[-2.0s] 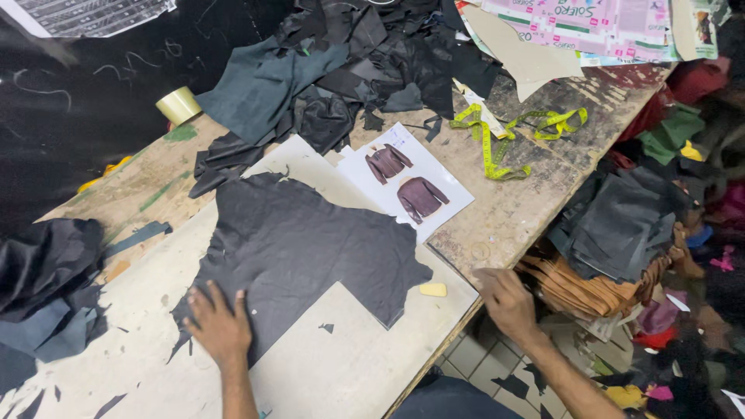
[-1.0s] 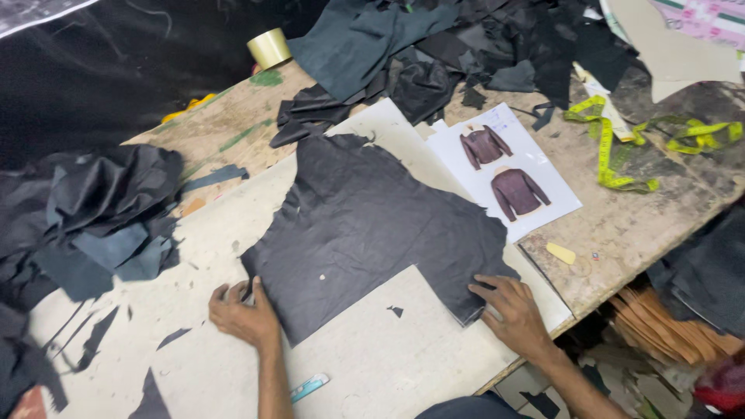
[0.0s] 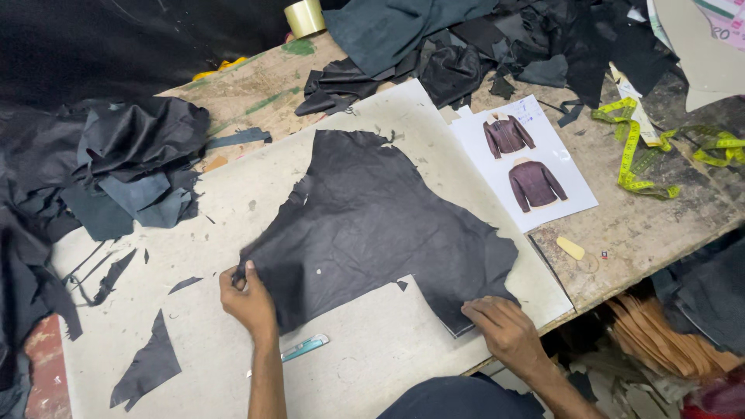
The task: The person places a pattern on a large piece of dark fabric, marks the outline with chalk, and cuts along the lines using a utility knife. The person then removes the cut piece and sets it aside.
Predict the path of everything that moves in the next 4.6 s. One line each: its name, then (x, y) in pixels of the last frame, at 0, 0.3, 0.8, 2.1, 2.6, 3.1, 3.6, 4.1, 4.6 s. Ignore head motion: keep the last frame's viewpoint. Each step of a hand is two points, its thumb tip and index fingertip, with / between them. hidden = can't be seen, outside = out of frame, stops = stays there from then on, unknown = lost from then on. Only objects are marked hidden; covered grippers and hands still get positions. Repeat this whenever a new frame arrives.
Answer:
large dark leather hide: (367, 230) (367, 227) (369, 227) (369, 227) (369, 226) (396, 218) (396, 219) (398, 227) (356, 218)
teal utility knife: (291, 354) (291, 354) (291, 354) (280, 371) (373, 311) (416, 256) (363, 269) (530, 266) (449, 209)
left hand: (248, 262)/(244, 266) (300, 261)/(268, 240) (528, 371)/(524, 307) (301, 218)/(279, 192) (299, 232)/(289, 224) (332, 228)/(331, 204) (283, 217)/(287, 213) (446, 306)/(445, 256) (426, 219)/(421, 193)
right hand: (483, 317)/(468, 305) (471, 351)/(469, 325) (530, 315)/(527, 305) (305, 376)/(284, 367) (393, 316)/(383, 306) (398, 260)/(407, 246) (358, 285)/(353, 262) (535, 283)/(528, 273) (440, 205)/(448, 205)

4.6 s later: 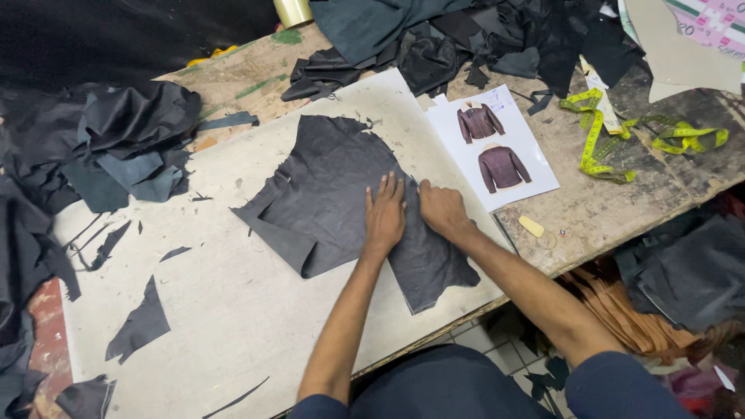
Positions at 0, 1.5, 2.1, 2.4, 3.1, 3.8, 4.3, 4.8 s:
teal utility knife: (420, 189) (507, 333) (373, 206) (375, 207) hidden hidden (450, 323) (383, 195)
left hand: (404, 202)/(399, 177) (443, 332)/(451, 318) (380, 244)/(354, 179) (381, 247)/(354, 182) (376, 231)/(380, 181) (375, 230)/(387, 186) (380, 231)/(380, 180) (391, 214)/(353, 162)
right hand: (415, 187)/(424, 188) (518, 338)/(530, 335) (374, 216)/(380, 210) (376, 232)/(382, 213) (370, 217)/(381, 206) (368, 219)/(378, 210) (462, 338)/(462, 329) (386, 192)/(384, 188)

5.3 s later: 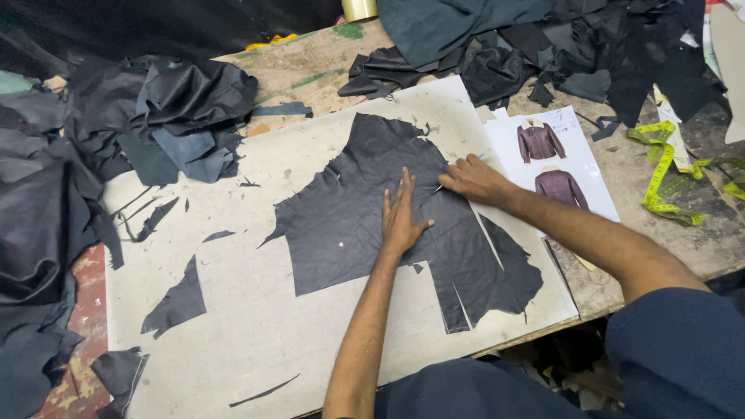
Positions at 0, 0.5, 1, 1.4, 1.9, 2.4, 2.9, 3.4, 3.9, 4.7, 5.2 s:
teal utility knife: (446, 186) (473, 196) (482, 311) (537, 280) (495, 268) (499, 170) (413, 279) (467, 290) (486, 286) (483, 298) (481, 299)
matte dark grey leather panel: hidden hidden hidden hidden (461, 250) (480, 170) (391, 206) (392, 225) (364, 233) (358, 232) (356, 214)
left hand: (434, 225)/(403, 169) (435, 197)/(406, 162) (460, 283)/(442, 229) (461, 308)/(448, 243) (393, 242)/(362, 206) (343, 223)/(322, 203) (355, 228)/(355, 215) (411, 224)/(372, 197) (373, 213)/(330, 198) (380, 222)/(333, 203) (378, 198)/(331, 206)
right hand: (451, 183)/(446, 180) (477, 197)/(478, 198) (501, 308)/(479, 300) (525, 287)/(513, 282) (488, 278)/(504, 274) (478, 168)/(483, 171) (413, 283)/(410, 253) (461, 295)/(455, 274) (485, 290)/(474, 269) (480, 295)/(471, 281) (478, 295)/(471, 281)

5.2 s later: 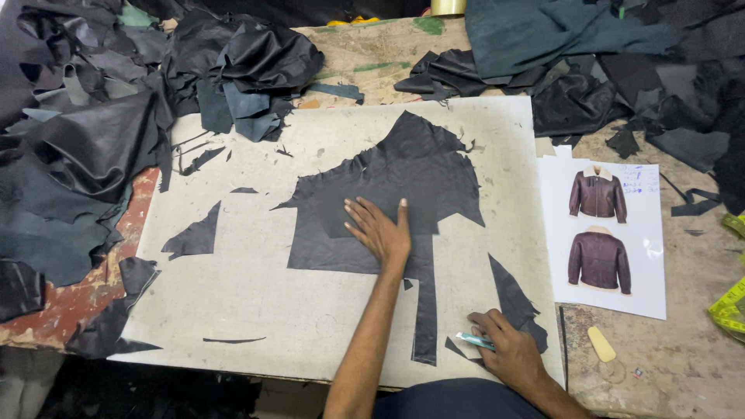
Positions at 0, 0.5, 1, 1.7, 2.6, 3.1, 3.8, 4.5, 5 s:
teal utility knife: (476, 341) (476, 341) (477, 341) (480, 338) (481, 316) (409, 266) (454, 217) (482, 336) (441, 165)
matte dark grey leather panel: (378, 212) (397, 203) (410, 211) (409, 207) (410, 213) stops
left hand: (407, 203)/(359, 197) (409, 210)/(415, 185) (421, 212)/(418, 187) (418, 209)/(416, 183) (393, 240)/(430, 194) (383, 258)/(433, 192) (384, 272)/(433, 201) (384, 266)/(435, 197) (384, 264)/(441, 196)
right hand: (474, 335)/(472, 319) (478, 344)/(474, 319) (476, 338)/(474, 318) (478, 337)/(474, 316) (489, 327)/(482, 308) (420, 264)/(410, 260) (441, 243)/(430, 240) (492, 319)/(486, 320) (450, 174)/(445, 164)

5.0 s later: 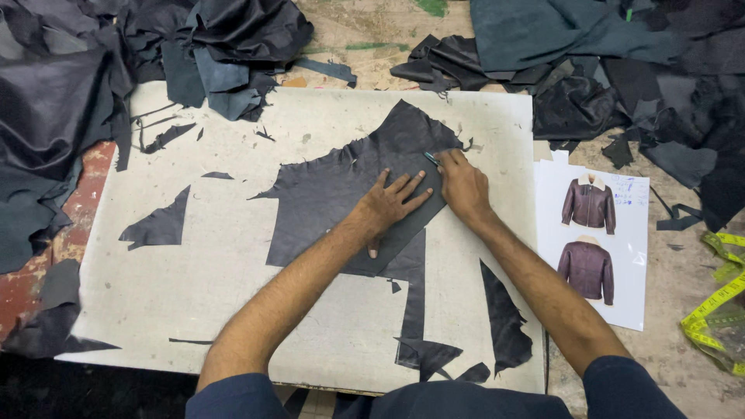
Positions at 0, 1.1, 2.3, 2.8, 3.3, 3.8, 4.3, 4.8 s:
teal utility knife: (433, 159) (409, 184) (442, 143) (386, 268) (357, 254) (381, 251) (447, 261) (471, 288)
matte dark grey leather panel: (402, 215) (402, 215) (402, 215) (402, 215) (402, 215) (402, 215) (402, 215) (416, 197)
narrow dark leather strip: (413, 308) (413, 308) (413, 308) (413, 308) (413, 308) (413, 308) (417, 321) (418, 330)
left hand: (368, 260)/(431, 191) (384, 245)/(387, 219) (396, 281)/(388, 229) (353, 218)/(375, 204) (361, 214)/(383, 204) (368, 213)/(388, 203) (384, 217)/(368, 200) (390, 202)/(383, 191)
right hand: (442, 169)/(437, 159) (421, 188)/(409, 178) (454, 145)/(435, 144) (388, 274)/(383, 259) (367, 265)/(362, 251) (398, 262)/(378, 249) (452, 270)/(444, 255) (455, 338)/(458, 316)

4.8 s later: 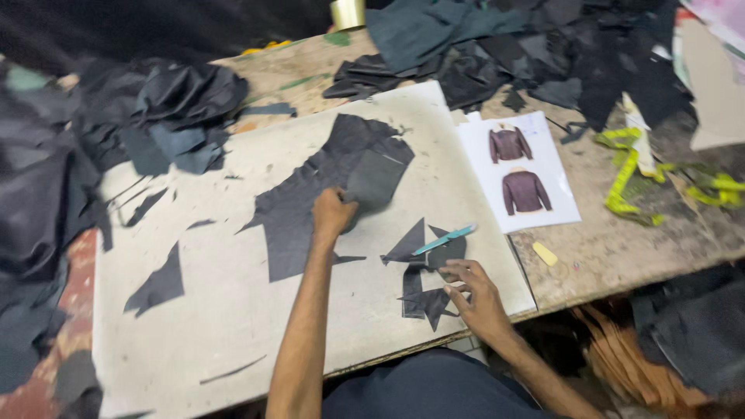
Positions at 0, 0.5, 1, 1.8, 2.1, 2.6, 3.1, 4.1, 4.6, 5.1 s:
yellow tailor's chalk: (545, 254) (545, 254) (545, 254) (545, 254) (545, 254) (545, 254) (545, 254) (545, 254) (545, 254) (567, 231)
matte dark grey leather panel: (372, 184) (447, 395) (556, 392) (736, 378) outside outside (737, 304) (584, 161) stops
dark leather panel: (385, 180) (439, 396) (552, 392) (732, 377) outside outside (729, 305) (580, 165) stops
left hand: (355, 202)/(346, 195) (410, 405)/(430, 380) (551, 343)/(573, 322) (720, 325)/outside outside outside (725, 262)/outside (574, 117)/(587, 79) (426, 273)/(407, 264) (439, 273)/(438, 267)
right hand: (446, 288)/(442, 269) (434, 417)/(440, 365) outside/(528, 418) outside/(681, 415) (707, 410)/(705, 402) (711, 390)/(700, 382) (675, 340)/(663, 334) (577, 202)/(575, 192) (555, 287)/(550, 263) (544, 260)/(534, 248)

